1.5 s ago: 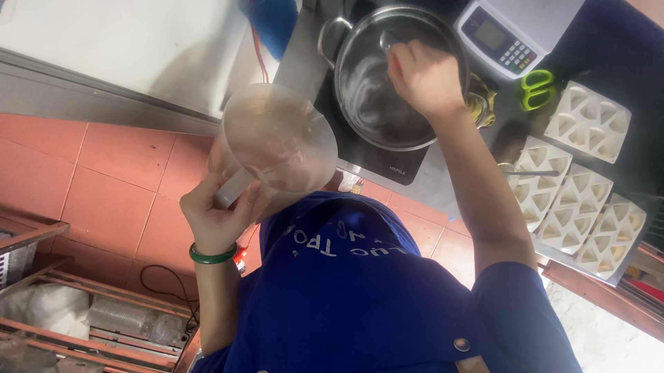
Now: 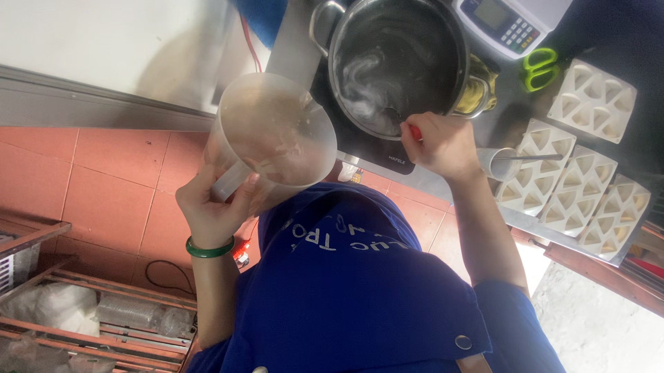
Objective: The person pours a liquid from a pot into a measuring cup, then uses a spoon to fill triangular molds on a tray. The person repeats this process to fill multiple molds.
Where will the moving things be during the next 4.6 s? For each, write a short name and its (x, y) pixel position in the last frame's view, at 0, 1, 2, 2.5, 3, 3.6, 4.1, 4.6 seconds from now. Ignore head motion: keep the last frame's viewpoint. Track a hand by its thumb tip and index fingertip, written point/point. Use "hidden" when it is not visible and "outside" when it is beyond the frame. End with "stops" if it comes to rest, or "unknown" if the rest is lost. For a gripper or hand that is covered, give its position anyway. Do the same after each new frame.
large translucent plastic pitcher: (272, 137) (261, 140) (288, 147) (300, 139) (274, 145) (254, 157) (258, 157) (266, 154)
red-handled slotted spoon: (405, 124) (362, 87) (415, 100) (370, 172) (406, 18) outside (375, 5) (354, 44)
left hand: (253, 173)/(237, 176) (248, 176)/(235, 173) (274, 186)/(248, 200) (285, 170)/(251, 184) (253, 191)/(239, 177) (239, 200)/(227, 200) (244, 197)/(229, 205) (251, 195)/(235, 201)
right hand: (407, 123)/(411, 126) (362, 79)/(366, 82) (456, 124)/(463, 116) (393, 180)/(392, 173) outside outside outside (351, 20)/(366, 24)

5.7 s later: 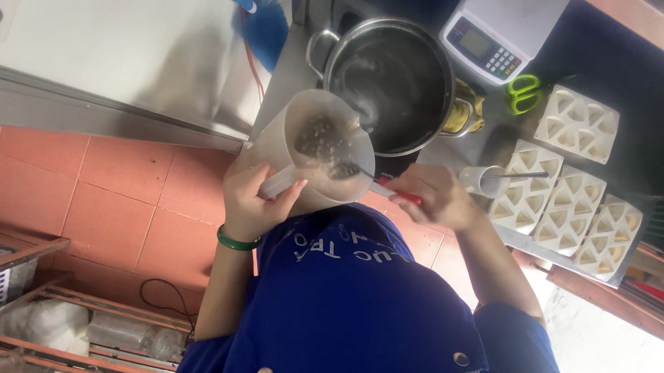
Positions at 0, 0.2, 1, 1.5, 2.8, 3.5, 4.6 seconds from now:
large translucent plastic pitcher: (316, 150) (310, 144) (266, 144) (262, 151) (552, 170) (611, 147) (565, 98)
red-handled slotted spoon: (376, 180) (365, 187) (397, 138) (379, 146) (581, 243) (628, 192) (619, 125)
left hand: (301, 180)/(273, 191) (292, 173)/(262, 187) (246, 178)/(229, 162) (244, 183)/(232, 179) (488, 248)/(462, 208) (566, 182)/(532, 160) (548, 124)/(541, 108)
right hand: (401, 194)/(406, 182) (387, 208)/(390, 192) (410, 143)/(412, 142) (392, 151)/(394, 151) (589, 273)/(601, 271) (635, 212)/(643, 205) (623, 137)/(627, 131)

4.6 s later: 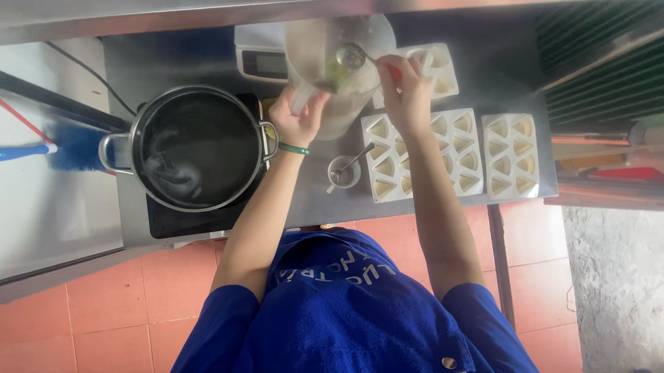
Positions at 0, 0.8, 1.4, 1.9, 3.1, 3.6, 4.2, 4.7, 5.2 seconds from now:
large translucent plastic pitcher: (336, 64) (338, 79) (338, 79) hidden (289, 46) (287, 48) stops
red-handled slotted spoon: (373, 63) (369, 104) (364, 85) hidden hidden (321, 24) (280, 102) (244, 134) (272, 147)
two-handled steel pot: (198, 148) (198, 148) (198, 148) (198, 148) (198, 148) (198, 148) (198, 148) (198, 148) (211, 133)
left hand: (325, 96)/(313, 86) (236, 30)/(220, 21) outside (150, 15)/outside (256, 26)/(249, 30) unknown
right hand: (384, 70)/(383, 63) (384, 94)/(382, 97) (386, 77)/(382, 81) (317, 38)/(322, 25) outside/(346, 6) (320, 15)/(320, 8) (317, 97)/(309, 102) (251, 135)/(260, 131) (287, 137)/(290, 135)

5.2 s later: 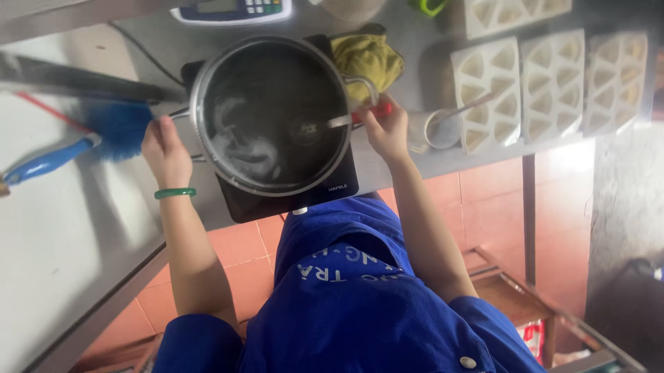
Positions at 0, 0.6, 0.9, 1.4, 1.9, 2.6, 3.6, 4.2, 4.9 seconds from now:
red-handled slotted spoon: (344, 121) (389, 163) (417, 185) (425, 198) (427, 197) (424, 195) (428, 194) stops
two-handled steel pot: (271, 116) (340, 128) (387, 140) (416, 146) (423, 143) (426, 140) (433, 136) (439, 135) (440, 136)
left hand: (165, 116)/(172, 133) (212, 99)/(215, 121) (265, 92)/(259, 115) (304, 84)/(293, 105) (309, 78)/(296, 100) (306, 73)/(294, 97) (307, 64)/(294, 91) stops
right hand: (362, 107)/(364, 103) (411, 154)/(416, 161) (441, 183)/(444, 190) (448, 199)/(449, 206) (449, 199)/(449, 205) (445, 197)/(445, 203) (448, 196)/(447, 203) stops

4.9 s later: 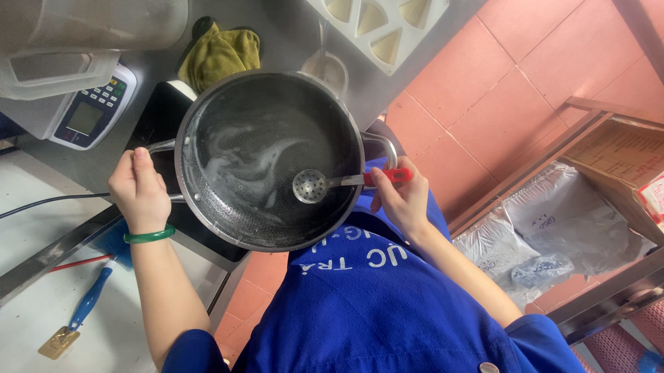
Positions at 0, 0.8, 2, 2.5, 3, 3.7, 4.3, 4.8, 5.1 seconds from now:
red-handled slotted spoon: (351, 181) (351, 182) (349, 180) (348, 180) (347, 181) (347, 181) (304, 195) (202, 206) (186, 204)
two-handled steel pot: (270, 161) (272, 161) (274, 159) (274, 160) (272, 160) (269, 163) (204, 200) (106, 249) (101, 251)
left hand: (139, 147)/(152, 173) (137, 147)/(151, 172) (133, 150)/(146, 175) (129, 151)/(144, 178) (126, 151)/(140, 178) (131, 151)/(144, 177) (144, 176)/(162, 189) (113, 235)/(137, 241) (115, 240)/(138, 243)
right hand: (375, 170)/(382, 179) (375, 172)/(381, 179) (372, 170)/(379, 178) (371, 170)/(378, 178) (370, 170)/(377, 178) (371, 169)/(376, 176) (348, 168)/(359, 176) (247, 158)/(262, 158) (226, 156)/(240, 153)

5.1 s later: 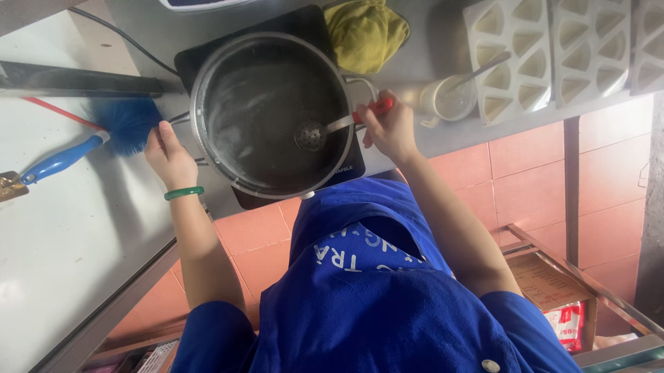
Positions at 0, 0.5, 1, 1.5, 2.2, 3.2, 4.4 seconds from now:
red-handled slotted spoon: (340, 123) (336, 147) (306, 154) stops
small plastic measuring cup: (448, 98) (448, 98) (448, 98) (426, 110) (433, 108) (444, 136) (441, 139)
long thin metal spoon: (478, 72) (478, 72) (478, 72) (459, 112) (480, 118) (540, 101) (502, 120)
left hand: (162, 121)/(176, 139) (158, 129)/(156, 130) (356, 240)/(354, 237) (422, 132)/(415, 127) (425, 128)/(419, 123) (439, 153)/(436, 147) (439, 157)/(437, 151)
right hand: (361, 106)/(368, 111) (356, 158)/(371, 157) (498, 83)/(516, 78) (496, 118)/(495, 113) (514, 122)/(515, 119) (629, 87)/(611, 86) (542, 133)/(548, 129)

